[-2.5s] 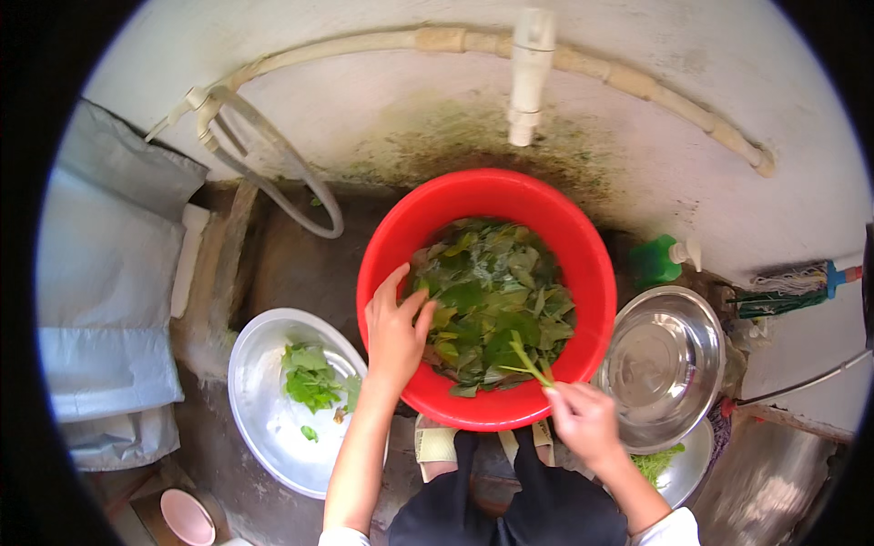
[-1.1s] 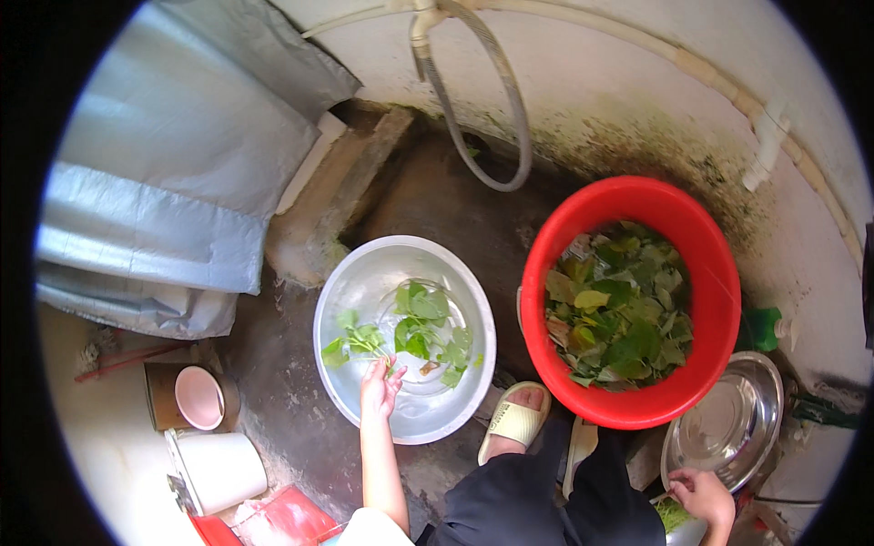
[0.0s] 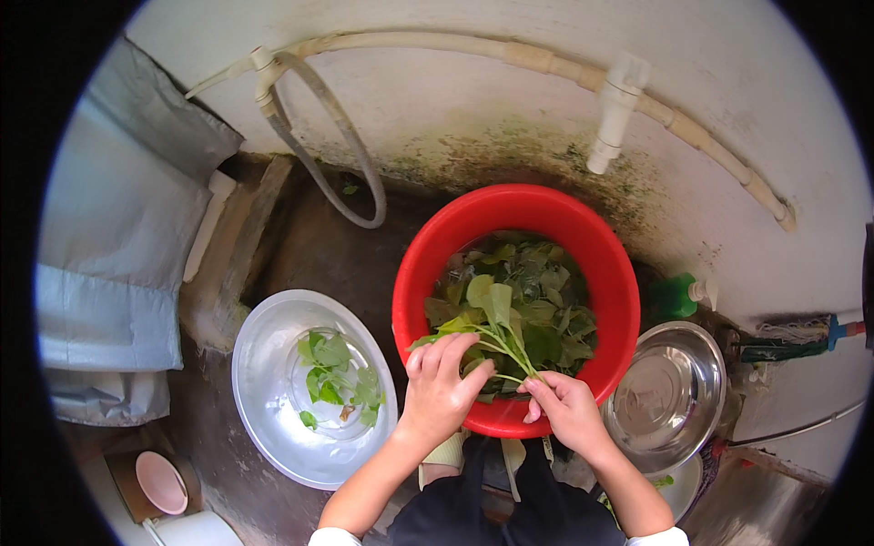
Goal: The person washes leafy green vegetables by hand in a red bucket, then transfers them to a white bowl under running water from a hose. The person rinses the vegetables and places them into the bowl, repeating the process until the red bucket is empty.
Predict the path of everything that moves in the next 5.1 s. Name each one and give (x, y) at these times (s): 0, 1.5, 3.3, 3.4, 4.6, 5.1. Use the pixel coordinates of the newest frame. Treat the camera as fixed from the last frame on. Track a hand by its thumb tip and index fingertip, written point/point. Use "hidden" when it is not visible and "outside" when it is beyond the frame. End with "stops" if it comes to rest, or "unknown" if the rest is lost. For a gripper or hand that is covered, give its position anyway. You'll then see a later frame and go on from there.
leafy green sprig: (498, 334) (520, 348) (532, 364) (532, 365) (521, 370) (529, 370)
left hand: (482, 377)/(488, 363) (481, 334)/(477, 325) (515, 377)/(530, 352) (514, 378)/(529, 356) (499, 364)/(500, 356) (502, 357)/(499, 351)
right hand: (531, 382)/(520, 392) (539, 394)/(527, 401) (543, 393)/(544, 395) (543, 393)/(544, 395) (540, 398)/(537, 394) (543, 398)/(539, 390)

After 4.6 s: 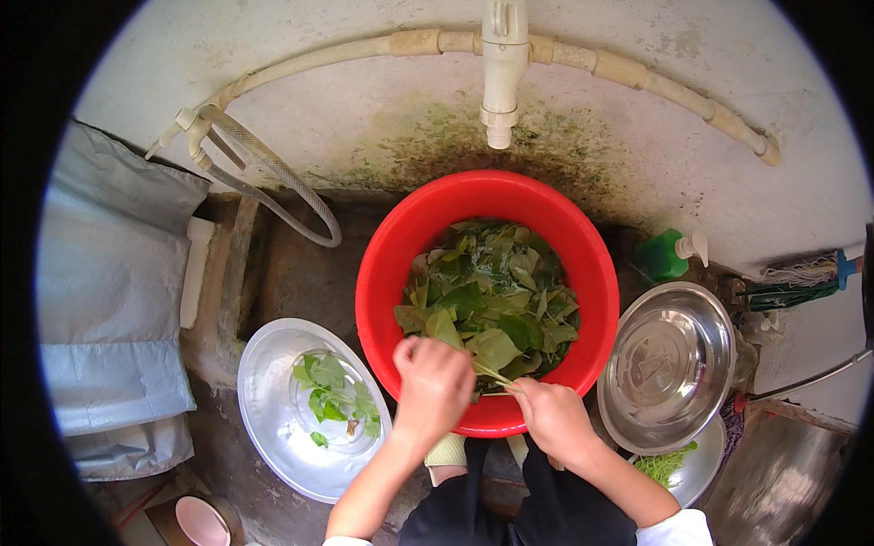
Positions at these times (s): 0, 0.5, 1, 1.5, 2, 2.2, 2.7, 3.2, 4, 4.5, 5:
leafy green sprig: (485, 369) (494, 368) (484, 369) (534, 369) (670, 499) hidden hidden hidden hidden hidden hidden
single pale green leaf: hidden hidden hidden hidden hidden hidden hidden hidden (324, 391) (336, 351) (450, 340)
left hand: (467, 364)/(466, 356) (469, 356)/(465, 351) (459, 350)/(473, 329) (490, 309)/(488, 302) (448, 313)/(440, 279) (441, 346)/(433, 284) (461, 334)/(463, 275) (457, 318)/(458, 315) (327, 400)/(326, 401) (351, 396)/(353, 395) (455, 369)/(452, 344)
right hand: (518, 392)/(517, 388) (521, 392)/(516, 384) (528, 399)/(523, 386) (568, 398)/(564, 385) (679, 504)/(687, 498) (668, 452)/(674, 434) (522, 327)/(489, 286) (504, 308)/(490, 299) (502, 286)/(496, 271) (448, 325)/(446, 322) (471, 360)/(472, 362)

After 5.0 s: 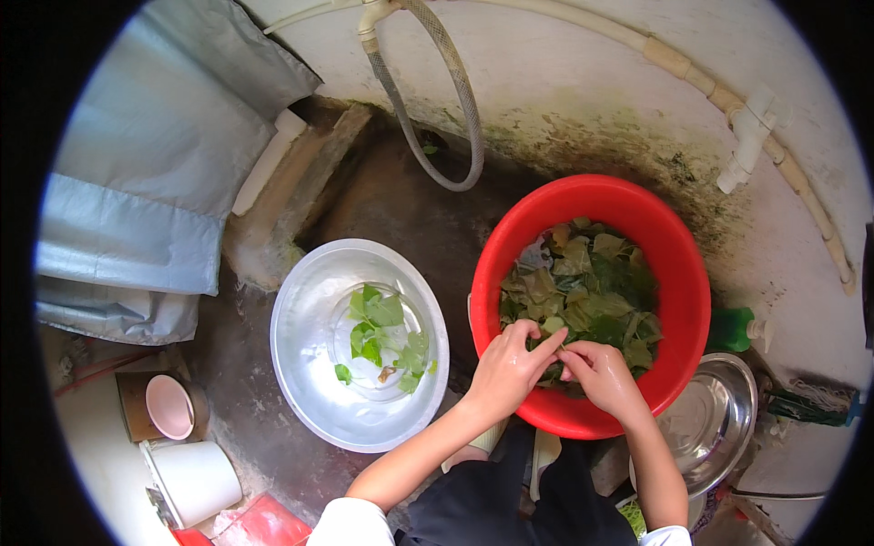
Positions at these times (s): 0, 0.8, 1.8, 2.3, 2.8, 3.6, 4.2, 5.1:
branching leafy green sprig: (374, 324) (380, 319) (533, 287) (594, 314) (597, 321) (575, 325) (575, 335) (578, 347)
left hand: (548, 358)/(557, 333) (377, 326)/(370, 329) (524, 299)/(511, 280) (574, 364)/(577, 361) (580, 353)/(579, 342) (554, 325)/(546, 315) (551, 337)/(553, 331) (552, 350)/(576, 345)
right hand: (565, 354)/(560, 357) (607, 369)/(618, 343) (554, 365)/(544, 359) (608, 369)/(595, 376) (614, 373)/(599, 380) (593, 384)/(579, 392) (598, 382)/(582, 388) (591, 387)/(577, 395)

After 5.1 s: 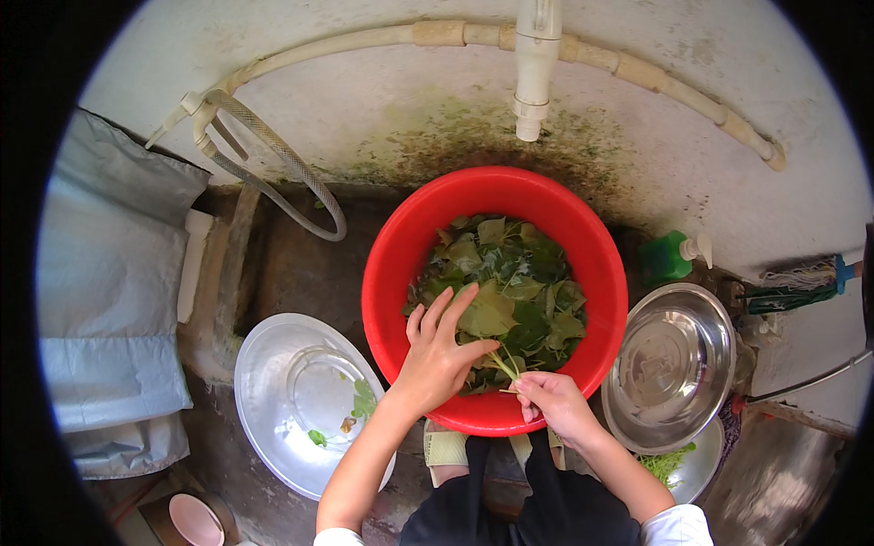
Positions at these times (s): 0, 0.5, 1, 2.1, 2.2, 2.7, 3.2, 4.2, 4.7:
branching leafy green sprig: (496, 344) (492, 349) (496, 366) (509, 350) (510, 350) (503, 356) (532, 341) (555, 345) (657, 395)
small clump of loose green leaves: (363, 400) (363, 400) (363, 400) (363, 400) (363, 400) (363, 400) (363, 400) (365, 424) (477, 303)
left hand: (466, 358)/(486, 346) (458, 336)/(454, 337) (481, 353)/(485, 348) (495, 362)/(500, 354) (485, 344)/(484, 341) (452, 311)/(449, 300) (307, 415)/(292, 403) (372, 420)/(370, 411) (482, 342)/(473, 286)
right hand: (519, 380)/(510, 392) (515, 380)/(507, 386) (515, 392)/(521, 391) (527, 381)/(533, 379) (528, 383)/(533, 383) (537, 383)/(539, 383) (567, 370)/(570, 362) (579, 379)/(584, 371) (666, 427)/(660, 426)

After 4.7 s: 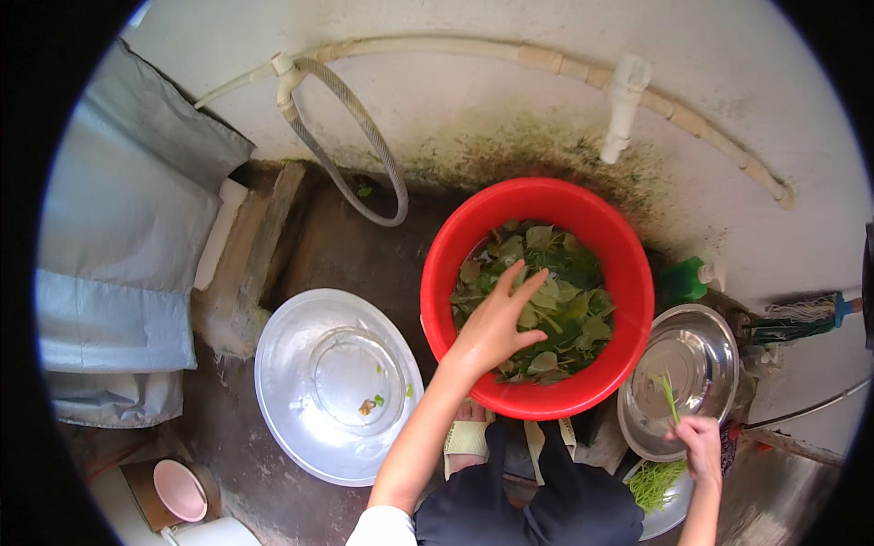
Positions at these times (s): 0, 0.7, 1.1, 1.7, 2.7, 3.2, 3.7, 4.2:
large silver-white metal basin: (339, 386) (358, 369) (287, 344) (245, 275) (193, 330) (257, 343) (252, 353) (253, 360)
left hand: (530, 329)/(530, 277) (350, 450)/(350, 444) (260, 416)/(251, 402) (213, 361)/(182, 325) (192, 412)/(191, 408) (245, 415)/(240, 409) (242, 426)/(239, 421) (241, 435)/(237, 430)
right hand: (676, 428)/(671, 428) (687, 493)/(690, 486) (675, 481)/(676, 477) (677, 476)/(677, 472) (480, 398)/(479, 390) (456, 370)/(462, 370) (446, 361)/(449, 359) (450, 365)/(456, 367)

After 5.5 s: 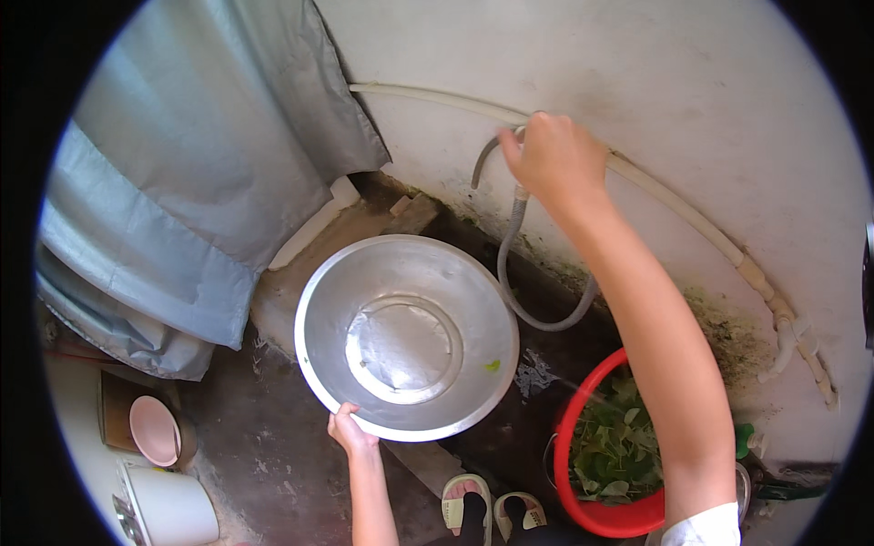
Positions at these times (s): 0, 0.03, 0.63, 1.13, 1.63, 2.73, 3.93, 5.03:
large silver-white metal basin: (407, 337) (408, 339) (403, 350) (407, 352) (399, 331) (345, 296) (440, 332) (448, 329)
grey flexible hose: (587, 298) (587, 298) (625, 256) (577, 305) (533, 367) (522, 313) (571, 360) (521, 358)
left hand: (353, 409)/(346, 398) (354, 409)/(347, 397) (355, 415)/(349, 402) (361, 413)/(356, 405) (355, 388)/(352, 379) (328, 364)/(326, 348) (396, 381)/(392, 372) (414, 402)/(405, 387)
right hand: (512, 144)/(540, 142) (508, 137)/(535, 135) (586, 118)/(583, 145) (505, 204)/(503, 221) (436, 323)/(446, 330) (515, 338)/(520, 332) (465, 414)/(472, 403) (597, 416)/(595, 404)

